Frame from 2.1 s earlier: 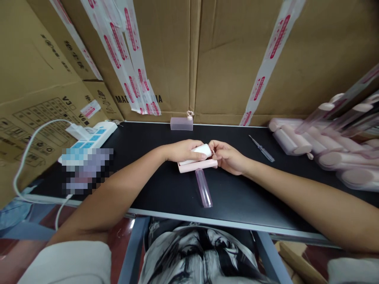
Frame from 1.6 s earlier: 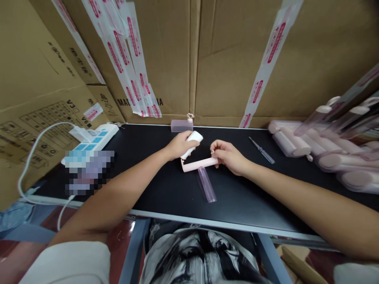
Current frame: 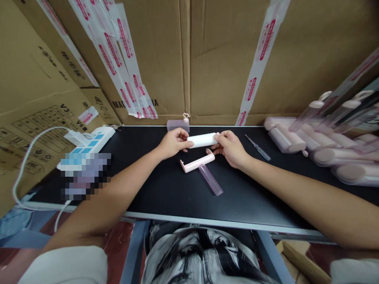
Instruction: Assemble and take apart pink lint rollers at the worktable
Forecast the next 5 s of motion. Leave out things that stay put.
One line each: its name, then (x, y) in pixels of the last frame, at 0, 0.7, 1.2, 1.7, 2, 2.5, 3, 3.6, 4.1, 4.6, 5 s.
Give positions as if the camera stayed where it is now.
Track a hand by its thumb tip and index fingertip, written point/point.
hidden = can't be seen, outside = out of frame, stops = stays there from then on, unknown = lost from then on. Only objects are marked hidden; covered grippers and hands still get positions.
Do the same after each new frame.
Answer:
round pink end cap: (217, 138) (218, 175) (215, 150) (208, 154) (177, 121) (178, 120) (180, 118) stops
round pink end cap: (187, 142) (182, 144) (185, 143) (176, 129) (172, 123) hidden hidden hidden (171, 120) (173, 118) hidden
left hand: (196, 145)/(187, 138) (186, 147)/(183, 143) (198, 151)/(195, 143) (206, 161)/(209, 152) (178, 128)/(178, 121) (176, 123)/(178, 118) (175, 122)/(173, 120) (176, 124)/(176, 118) (170, 127)/(170, 118) (171, 121)/(172, 120) (179, 118)/(178, 116)
right hand: (213, 135)/(221, 137) (215, 172)/(220, 166) (210, 150)/(213, 152) (208, 152)/(209, 145) (218, 141)/(220, 132) (217, 142)/(217, 137) (216, 144)/(215, 139) (216, 144)/(214, 141) stops

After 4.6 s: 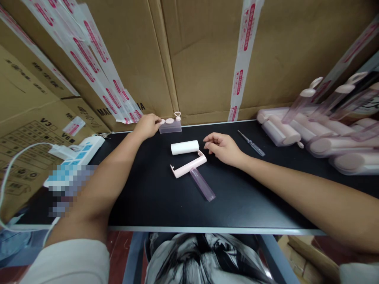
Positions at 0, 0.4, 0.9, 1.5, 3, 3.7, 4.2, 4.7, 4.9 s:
white adhesive roll: (185, 148) (185, 148) (185, 148) (185, 148) (146, 131) (152, 123) (147, 125) stops
pink roller frame: (189, 166) (189, 166) (189, 166) (189, 166) (189, 166) (189, 166) (180, 152) (184, 158) (184, 161)
translucent purple handle: (203, 185) (203, 185) (203, 185) (203, 185) (203, 185) (203, 185) (195, 166) (196, 155) (195, 158)
left hand: (160, 124)/(162, 123) (168, 121)/(168, 119) (181, 114)/(177, 114) (175, 113)/(170, 113) (148, 130)/(143, 119) (159, 118)/(152, 112) (186, 151)/(179, 157) (190, 158)/(195, 148) (190, 158)/(194, 148)
right hand: (206, 146)/(204, 144) (205, 146)/(204, 144) (206, 146)/(204, 145) (206, 146)/(204, 144) (204, 148)/(202, 147) (204, 148)/(202, 147) (202, 147)/(201, 144) (201, 158)/(197, 155) (201, 159)/(197, 157)

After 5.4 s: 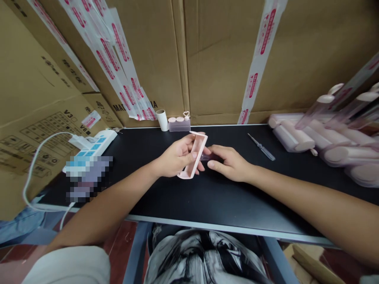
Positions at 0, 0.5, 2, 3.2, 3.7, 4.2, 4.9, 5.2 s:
pink roller frame: (194, 156) (199, 163) (202, 164) (219, 163) (204, 153) (206, 164) (207, 173) (207, 177)
small clear screwdriver: (262, 148) (262, 148) (262, 148) (262, 148) (267, 152) (225, 148) (221, 170) (221, 172)
left hand: (203, 157)/(205, 139) (211, 162)/(211, 147) (213, 164)/(212, 164) (214, 168)/(210, 170) (205, 163)/(208, 156) (205, 174)/(207, 168) (208, 183)/(206, 181) (208, 186)/(206, 184)
right hand: (207, 164)/(206, 161) (206, 168)/(207, 170) (210, 172)/(209, 168) (209, 159)/(206, 151) (246, 138)/(253, 133) (229, 155)/(225, 156) (227, 173)/(219, 170) (225, 175)/(214, 172)

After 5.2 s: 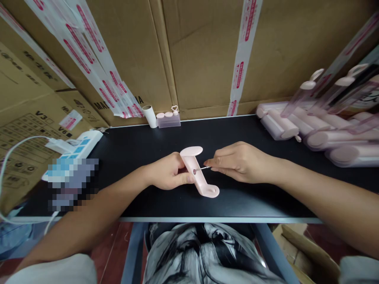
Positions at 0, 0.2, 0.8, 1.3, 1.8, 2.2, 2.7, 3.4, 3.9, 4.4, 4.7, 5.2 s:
pink roller frame: (198, 172) (196, 166) (197, 157) (200, 165) (210, 158) (221, 147) (215, 148) (213, 146) stops
translucent purple handle: hidden hidden hidden hidden (179, 147) (142, 126) (141, 116) (146, 119) stops
small clear screwdriver: (209, 166) (208, 163) (207, 161) (250, 186) (251, 195) (241, 169) (233, 170) stops
left hand: (197, 182)/(196, 179) (198, 176)/(194, 174) (196, 167)/(192, 165) (202, 177)/(195, 170) (189, 153)/(183, 149) (148, 114)/(144, 115) (150, 117)/(145, 114) (156, 125)/(147, 119) (155, 125)/(148, 126) (153, 123)/(147, 127) (154, 125)/(147, 126) (156, 125)/(148, 126)
right hand: (214, 169)/(204, 167) (214, 166)/(206, 164) (213, 165)/(208, 167) (201, 174)/(205, 178) (203, 167)/(202, 169) (211, 149)/(204, 147) (206, 149)/(202, 149) stops

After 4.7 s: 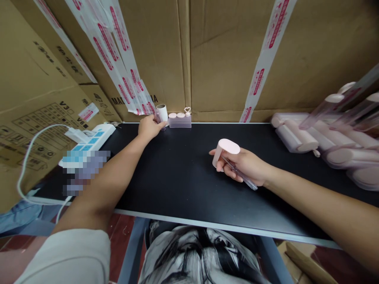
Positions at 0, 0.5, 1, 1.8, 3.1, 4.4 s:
pink roller frame: (226, 150) (226, 150) (227, 149) (183, 136) (183, 126) (174, 126)
small clear screwdriver: (243, 177) (243, 177) (245, 178) (245, 179) (245, 178) (276, 156)
pink cap with heart loop: (340, 94) (340, 94) (340, 94) (340, 94) (340, 94) (330, 94)
left hand: (166, 124)/(159, 124) (167, 124)/(159, 124) (164, 109)/(155, 106) (181, 139)/(181, 136) (178, 125)/(177, 124) (193, 156)/(195, 155)
right hand: (219, 151)/(211, 154) (218, 150)/(211, 154) (218, 151)/(210, 156) (215, 157)/(210, 154) (220, 157)/(213, 155) (306, 106)/(329, 96)

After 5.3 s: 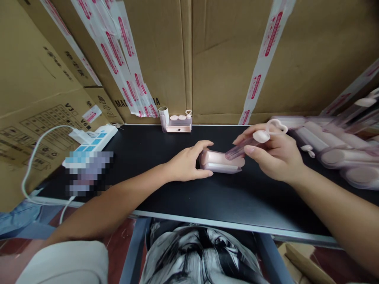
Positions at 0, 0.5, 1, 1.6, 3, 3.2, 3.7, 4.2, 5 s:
pink lint roller with purple handle: (228, 159) (269, 128) (258, 140) (251, 130) (182, 148) (178, 148) (159, 134) (169, 142) (151, 127)
translucent purple roller cover: (221, 167) (201, 126) (212, 121) (215, 120) (201, 124) stops
pink cap with heart loop: (268, 132) outside (325, 98) (331, 98) (218, 149) (211, 152) (186, 131) (215, 127) (218, 115)
left hand: (210, 175)/(212, 146) (205, 126)/(196, 105) (218, 127)/(223, 112) (220, 109)/(221, 117) (186, 143)/(185, 147) (181, 143)/(182, 148) (168, 130)/(167, 128) (174, 152)/(162, 135) (163, 131)/(152, 116)
right hand: (241, 150)/(242, 141) (319, 110)/(328, 95) (281, 120)/(285, 107) (281, 115)/(289, 110) (225, 156)/(220, 153) (225, 161)/(220, 160) (214, 127)/(210, 124) (229, 126)/(232, 131) (217, 117)/(218, 119)

